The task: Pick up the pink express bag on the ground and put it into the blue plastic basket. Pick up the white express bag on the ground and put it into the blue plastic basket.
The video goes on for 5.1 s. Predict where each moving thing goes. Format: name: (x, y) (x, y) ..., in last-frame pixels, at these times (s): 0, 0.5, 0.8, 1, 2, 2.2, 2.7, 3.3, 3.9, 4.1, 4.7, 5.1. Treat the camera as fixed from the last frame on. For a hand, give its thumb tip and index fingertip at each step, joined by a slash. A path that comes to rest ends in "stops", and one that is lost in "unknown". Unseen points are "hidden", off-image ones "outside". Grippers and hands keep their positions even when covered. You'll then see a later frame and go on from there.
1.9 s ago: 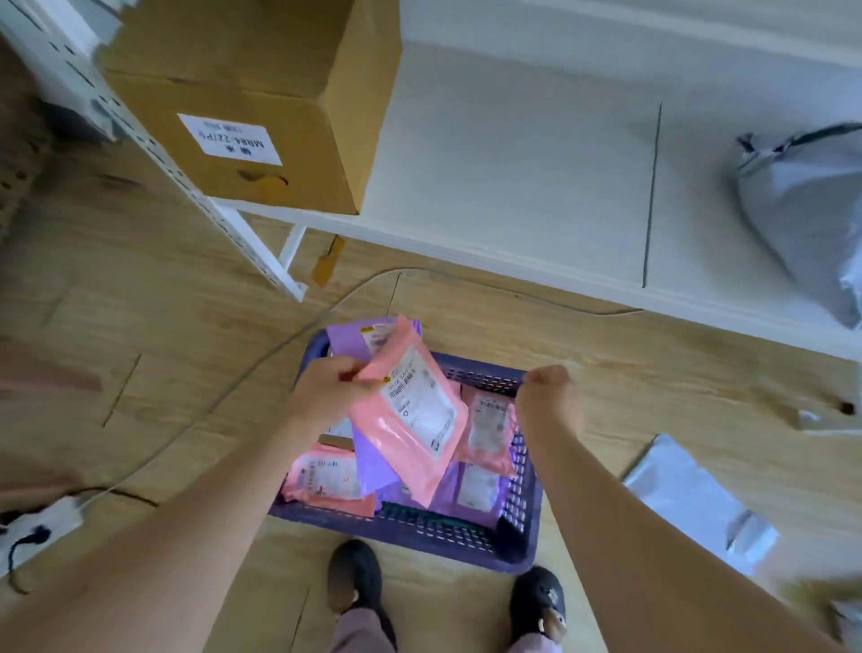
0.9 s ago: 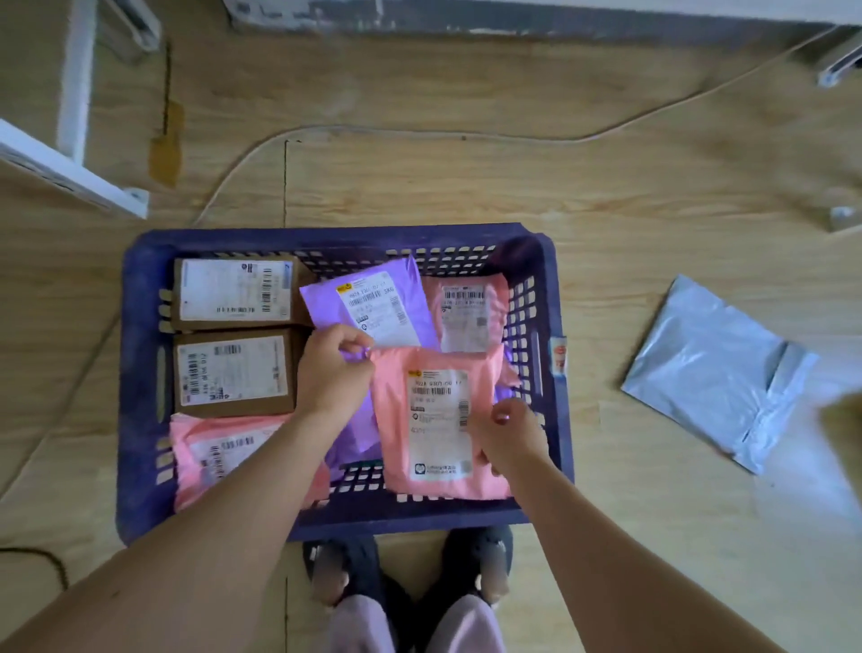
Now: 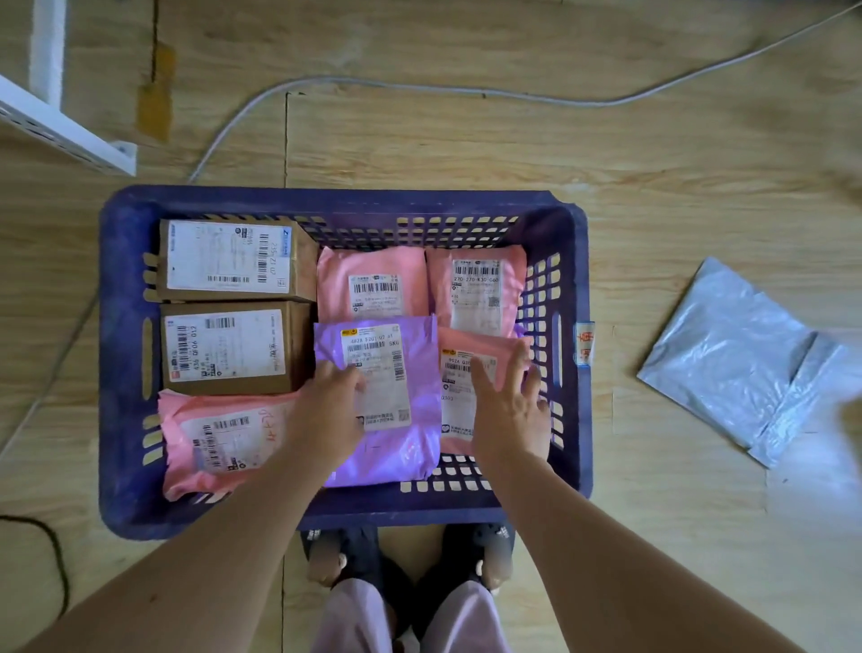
pink express bag: (471, 390) (472, 392) (490, 385) stops
purple express bag: (379, 399) (384, 389) (406, 385) stops
flat white express bag: (739, 361) (739, 361) (739, 361) (739, 361) (739, 361) (739, 361) (739, 361) (739, 361) (816, 368) outside outside outside
left hand: (344, 410)/(357, 383) (376, 432)/(410, 373) (429, 398)/(447, 346) (533, 372)/(554, 301) outside outside outside (817, 447)/(814, 391) (767, 442)/(788, 379) (830, 436)/(817, 396) outside unknown
right hand: (508, 418)/(477, 346) (496, 401)/(459, 338) (532, 407)/(499, 339) (650, 390)/(623, 312) outside outside outside outside (844, 399)/outside outside outside outside

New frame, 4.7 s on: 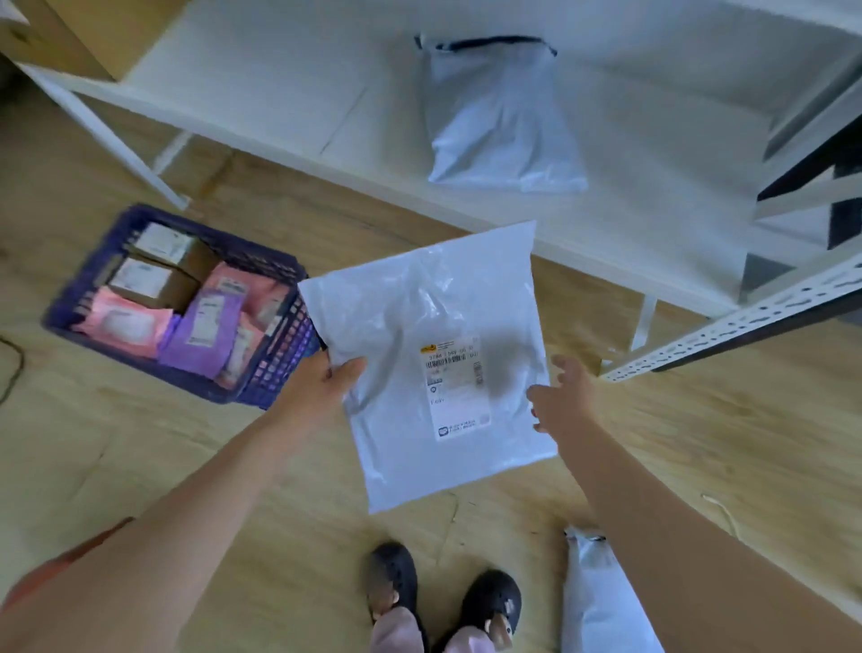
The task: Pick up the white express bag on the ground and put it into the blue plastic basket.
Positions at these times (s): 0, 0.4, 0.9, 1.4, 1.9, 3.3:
flat white express bag: (434, 364) (350, 359) (130, 292) (133, 219) (203, 275) (249, 334)
left hand: (369, 360)/(370, 354) (237, 343)/(244, 334) outside (2, 211)/(11, 234) (134, 256)/(124, 260) (226, 345)/(254, 294)
right hand: (536, 393)/(552, 356) (395, 423)/(396, 401) (113, 349)/(108, 348) (122, 258)/(135, 257) (205, 305)/(205, 296) (244, 359)/(272, 308)

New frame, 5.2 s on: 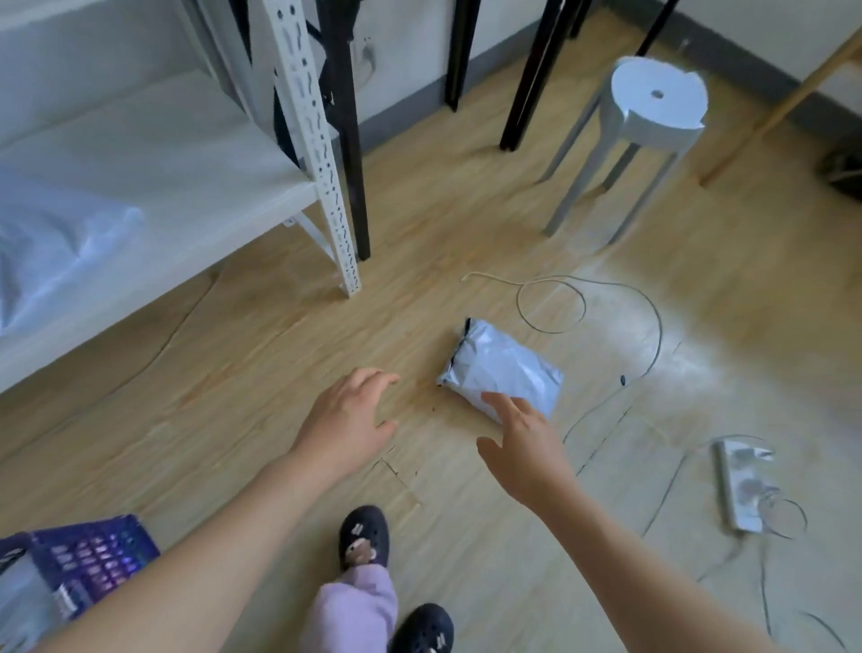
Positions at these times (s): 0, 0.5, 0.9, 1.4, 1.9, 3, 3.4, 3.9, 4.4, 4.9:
bulky white express bag: (502, 373) (502, 373) (502, 373) (504, 363) (509, 319) (507, 263) (425, 269) (97, 596) outside outside
left hand: (398, 410)/(400, 366) (462, 331)/(456, 314) (449, 370)/(438, 348) (455, 368)/(454, 373) (526, 293)/(527, 292) (510, 223)/(483, 252) (408, 254)/(375, 281) outside outside outside
right hand: (481, 433)/(479, 388) (525, 353)/(519, 331) (499, 374)/(494, 357) (505, 384)/(502, 363) (536, 347)/(552, 307) (556, 209)/(553, 213) (463, 238)/(448, 214) (92, 634)/(131, 507) outside outside

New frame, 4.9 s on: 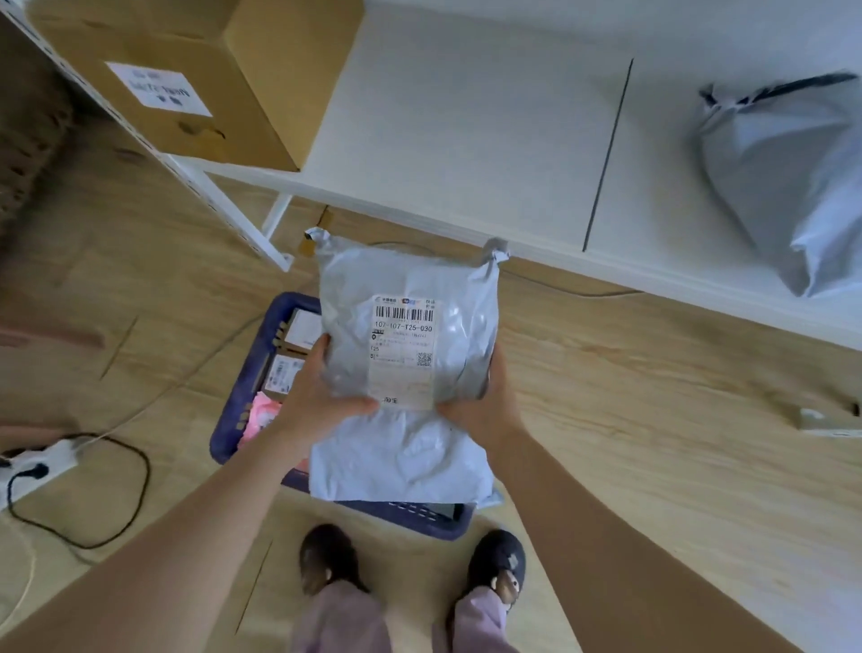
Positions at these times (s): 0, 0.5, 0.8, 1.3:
bulky white express bag: (404, 373) (382, 391) (395, 416) (402, 415)
left hand: (380, 405)/(340, 327) (364, 404)/(349, 351) (373, 433)/(367, 382) (389, 447)/(412, 377)
right hand: (429, 401)/(474, 327) (408, 414)/(446, 374) (431, 434)/(452, 404) (405, 450)/(426, 383)

